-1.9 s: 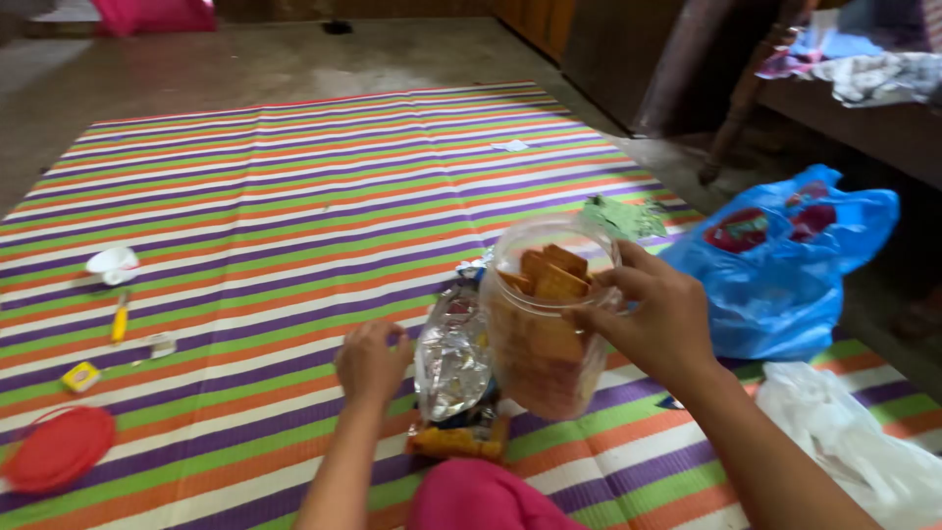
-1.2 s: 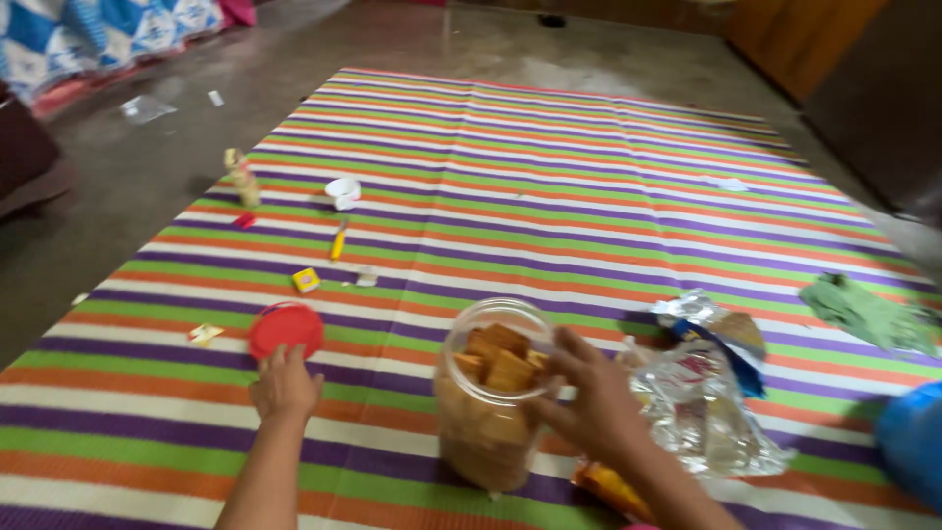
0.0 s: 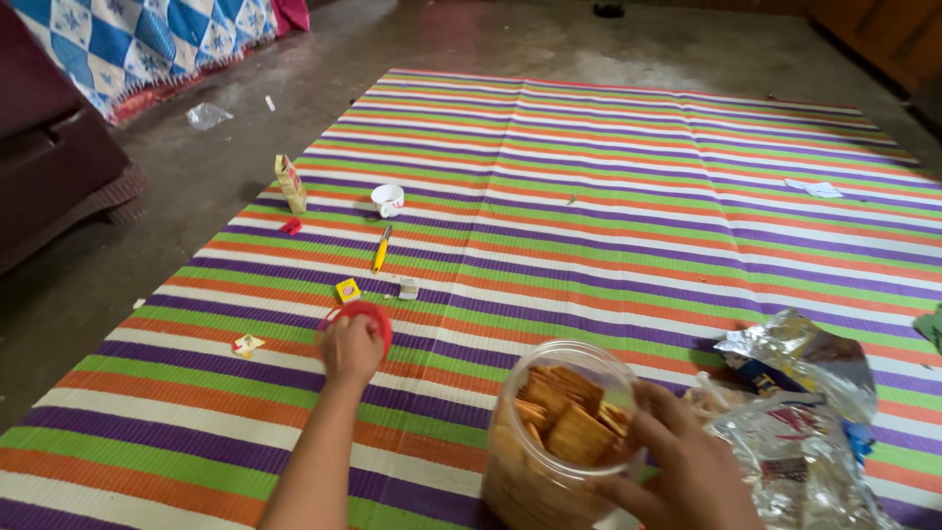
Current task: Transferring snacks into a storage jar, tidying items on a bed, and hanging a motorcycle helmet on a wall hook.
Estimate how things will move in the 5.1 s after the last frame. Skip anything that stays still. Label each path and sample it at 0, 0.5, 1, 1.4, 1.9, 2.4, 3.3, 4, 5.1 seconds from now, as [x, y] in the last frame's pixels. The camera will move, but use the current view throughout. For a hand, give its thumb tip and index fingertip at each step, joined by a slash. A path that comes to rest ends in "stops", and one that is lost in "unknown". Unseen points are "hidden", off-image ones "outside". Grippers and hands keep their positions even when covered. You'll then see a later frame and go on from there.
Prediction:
clear plastic biscuit jar: [559, 445] [618, 459] outside outside outside outside outside outside outside
red jar lid: [361, 330] [581, 237] outside outside outside outside outside outside outside
left hand: [374, 330]/[370, 326] [573, 264]/[579, 251] outside outside outside outside outside outside outside
right hand: [600, 487]/[633, 439] [687, 485]/[723, 450] outside outside outside outside outside outside outside

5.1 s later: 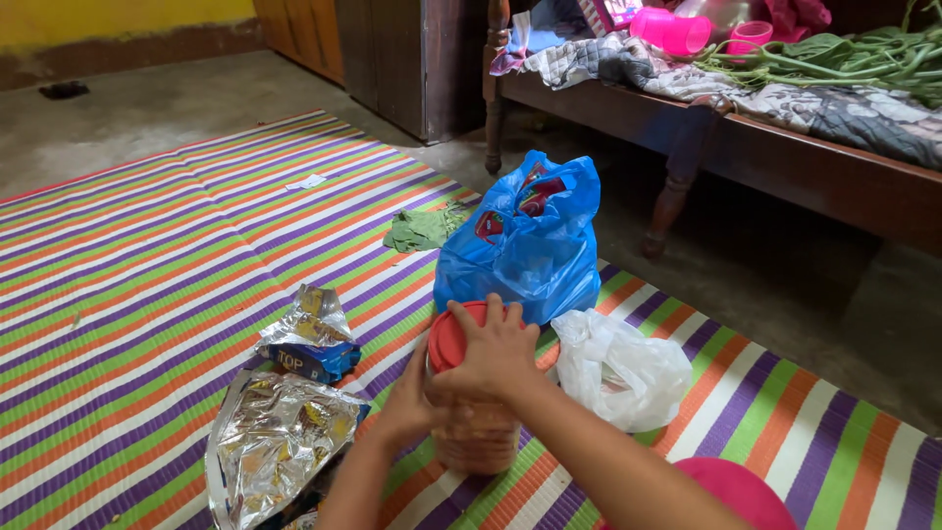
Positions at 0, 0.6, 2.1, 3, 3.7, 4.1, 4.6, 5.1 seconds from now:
clear plastic biscuit jar: [477, 415] [781, 246] [844, 376] stops
red jar lid: [468, 339] [846, 169] [897, 318] stops
blue plastic bag: [523, 243] [523, 243] [531, 332] [550, 336] [534, 357] [534, 355] [532, 343] [524, 344]
blue and silver foil biscuit wrapper: hidden hidden hidden hidden hidden [553, 376] [553, 376] [558, 397]
yellow-orange snack packet: hidden hidden hidden [549, 391] [513, 402] hidden hidden hidden
left hand: [470, 413]/[428, 323] [473, 264]/[485, 240] [476, 385]/[456, 283] [489, 434]/[456, 319] [485, 451]/[465, 333] [496, 454]/[479, 341] [524, 462]/[511, 341] [542, 462]/[518, 336]
right hand: [432, 384]/[454, 300] [800, 209]/[841, 111] [553, 384]/[545, 388] [566, 376]/[557, 351] [532, 399]/[525, 380] [522, 458]/[499, 448] [573, 414]/[563, 368] [553, 390]/[540, 369]

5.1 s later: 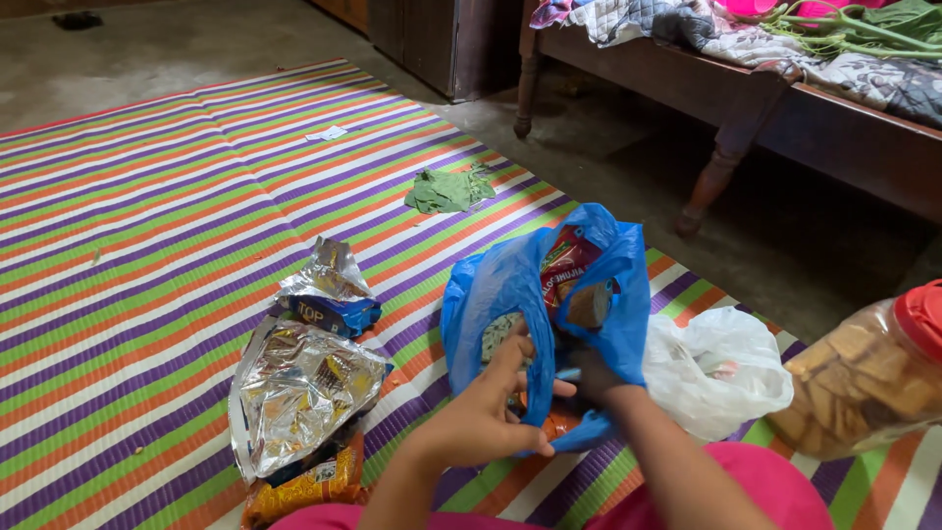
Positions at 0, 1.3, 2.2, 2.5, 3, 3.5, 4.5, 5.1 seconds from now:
blue plastic bag: [542, 324] [572, 342] stops
blue and silver foil biscuit wrapper: [567, 377] [559, 357] [522, 340] [508, 360] [501, 377] [487, 370] [471, 338] [490, 331]
stack of round biscuits: hidden [550, 359] [554, 349] [564, 354] [584, 375] [575, 383] [529, 361] [531, 362]
left hand: [552, 443]/[535, 315] [519, 344]/[521, 340] [499, 345]/[503, 342] [468, 342]/[470, 348] [439, 335]/[434, 341] [431, 323]/[436, 342] [496, 356]/[499, 350] [515, 367]/[522, 337]
right hand: [560, 368]/[549, 346] [583, 328]/[582, 310] [540, 367]/[537, 326] [570, 361]/[555, 329] [598, 367]/[569, 352] [593, 376]/[561, 362] [548, 361]/[528, 338] [537, 376]/[536, 331]

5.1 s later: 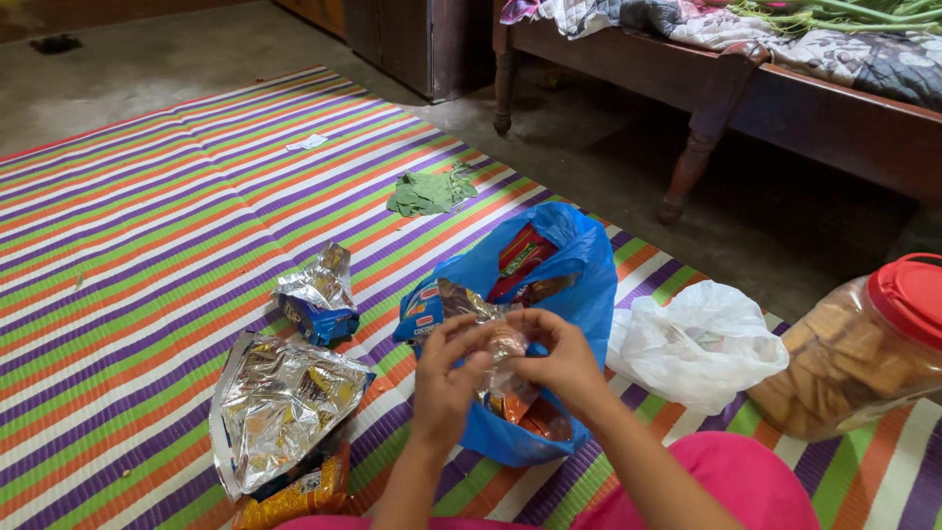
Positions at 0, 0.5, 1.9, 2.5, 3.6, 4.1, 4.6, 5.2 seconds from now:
blue plastic bag: [530, 324] [530, 324] [530, 324] [522, 324] [550, 313] [516, 307] [524, 310] [512, 297]
white plastic bag: [695, 346] [695, 346] [695, 346] [695, 346] [695, 346] [695, 346] [695, 346] [641, 209]
blue and silver foil biscuit wrapper: [453, 321] [442, 318] [117, 246] [169, 60] stops
stack of round biscuits: [500, 350] [488, 351] [560, 300] [531, 343] [645, 331] [640, 319] [692, 280] [720, 223]
red bhujia snack packet: [521, 259] [521, 259] [521, 259] [521, 259] [527, 265] [489, 250] [527, 288] [527, 288]
left hand: [482, 356]/[489, 326] [438, 337]/[460, 335] [164, 302]/[136, 304] [485, 308]/[491, 300] [532, 287]/[543, 267] [480, 254]/[482, 229] [559, 265]/[593, 224] [550, 265]/[567, 248]
right hand: [508, 364]/[506, 320] [488, 374]/[493, 322] [570, 305]/[555, 292] [536, 367]/[537, 337] [642, 346]/[650, 330] [635, 337]/[652, 309] [692, 308]/[684, 277] [621, 273]/[611, 267]

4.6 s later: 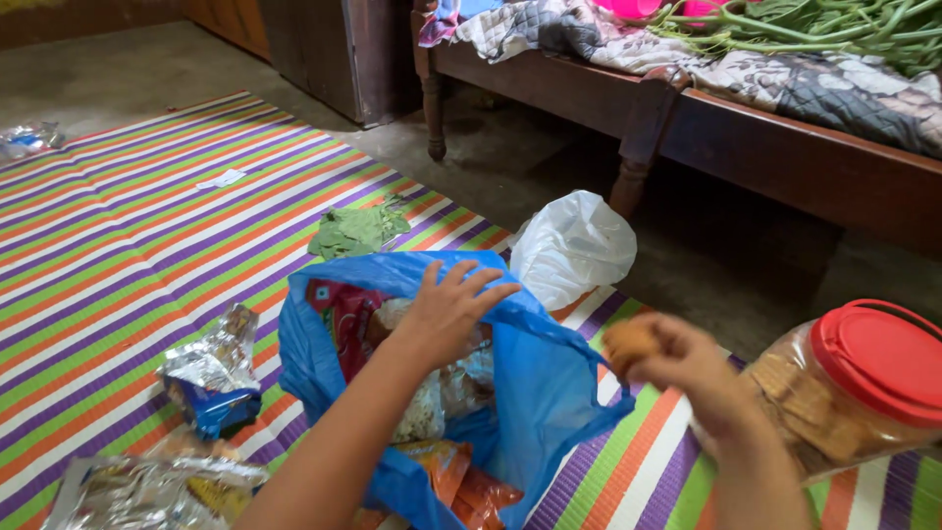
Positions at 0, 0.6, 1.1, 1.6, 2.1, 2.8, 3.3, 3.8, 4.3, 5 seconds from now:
clear plastic biscuit jar: [817, 405] [817, 405] [817, 405] [817, 405] [817, 405] [817, 405] [817, 405] [774, 427] [770, 450] [723, 439]
red jar lid: [883, 364] [883, 364] [883, 364] [883, 364] [883, 364] [883, 364] [883, 364] [870, 365] [860, 390] [772, 336]
blue plastic bag: [449, 386] [439, 357] [462, 366] [476, 379] [455, 407] [459, 409] [453, 363] stops
white plastic bag: [574, 247] [582, 250] [604, 222] [433, 371] [452, 409] [436, 441] stops
stack of round biscuits: [630, 343] [654, 277] [675, 222] [466, 426] [622, 371] [855, 287] outside [931, 448] [887, 486] [807, 482]
left hand: [482, 335]/[515, 289] [475, 332]/[492, 311] [485, 380]/[506, 348] [391, 443]/[386, 448] [397, 516]/[411, 503] [404, 414]/[421, 409] [730, 403]/[708, 362] [819, 435]/[869, 324] [820, 460]/[851, 340] [817, 386]/[733, 293]
right hand: [631, 379]/[622, 337] [567, 313]/[556, 306] [665, 247]/[679, 202] [460, 420]/[442, 421] [424, 499]/[395, 472] [833, 291]/[867, 283] outside/[932, 329] outside/[891, 415] [915, 498]/[865, 449] [816, 504]/[789, 448]

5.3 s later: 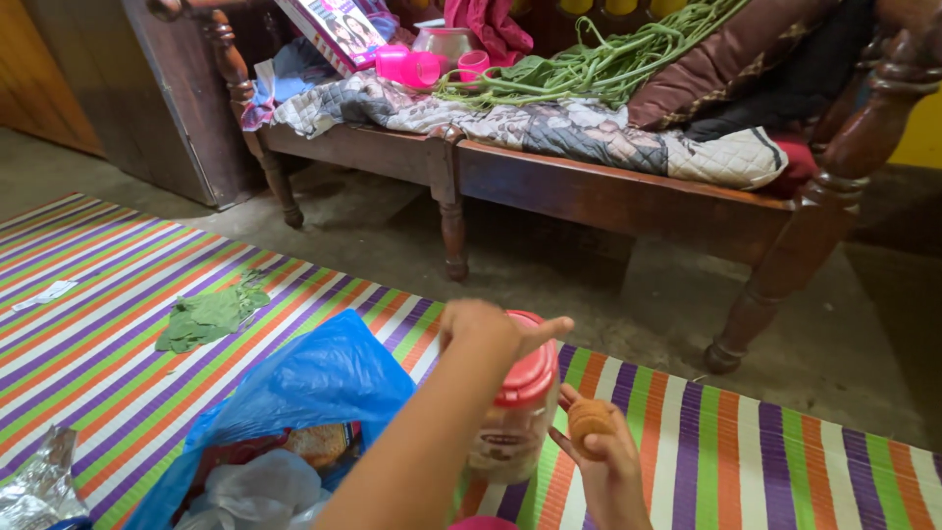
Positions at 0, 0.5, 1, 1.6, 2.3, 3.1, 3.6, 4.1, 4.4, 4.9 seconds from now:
clear plastic biscuit jar: [509, 421] [507, 419] [506, 411] [506, 411] [505, 428] [509, 428] [497, 451] [453, 480] stops
red jar lid: [518, 358] [514, 341] [470, 319] [521, 344] [499, 354] [503, 364] [516, 365] [502, 376] stops
white plastic bag: [258, 493] [258, 493] [258, 493] [258, 493] [258, 493] [258, 493] [258, 493] outside outside outside
stack of round biscuits: [592, 425] [575, 432] [528, 337] hidden hidden hidden hidden hidden hidden hidden
left hand: [565, 327]/[490, 330] [548, 383]/[507, 296] [491, 281]/[471, 293] [531, 400]/[515, 297] [504, 434]/[481, 329] [515, 439]/[483, 335] [496, 442]/[480, 349] outside outside/[230, 497] outside
right hand: [589, 438]/[582, 404] [576, 445]/[570, 409] [535, 345]/[542, 318] [538, 344]/[536, 295] [469, 370]/[520, 306] [510, 414]/[485, 334] [478, 392]/[484, 311] outside/[343, 470] [345, 476]/[337, 445] [287, 400]/[285, 386]

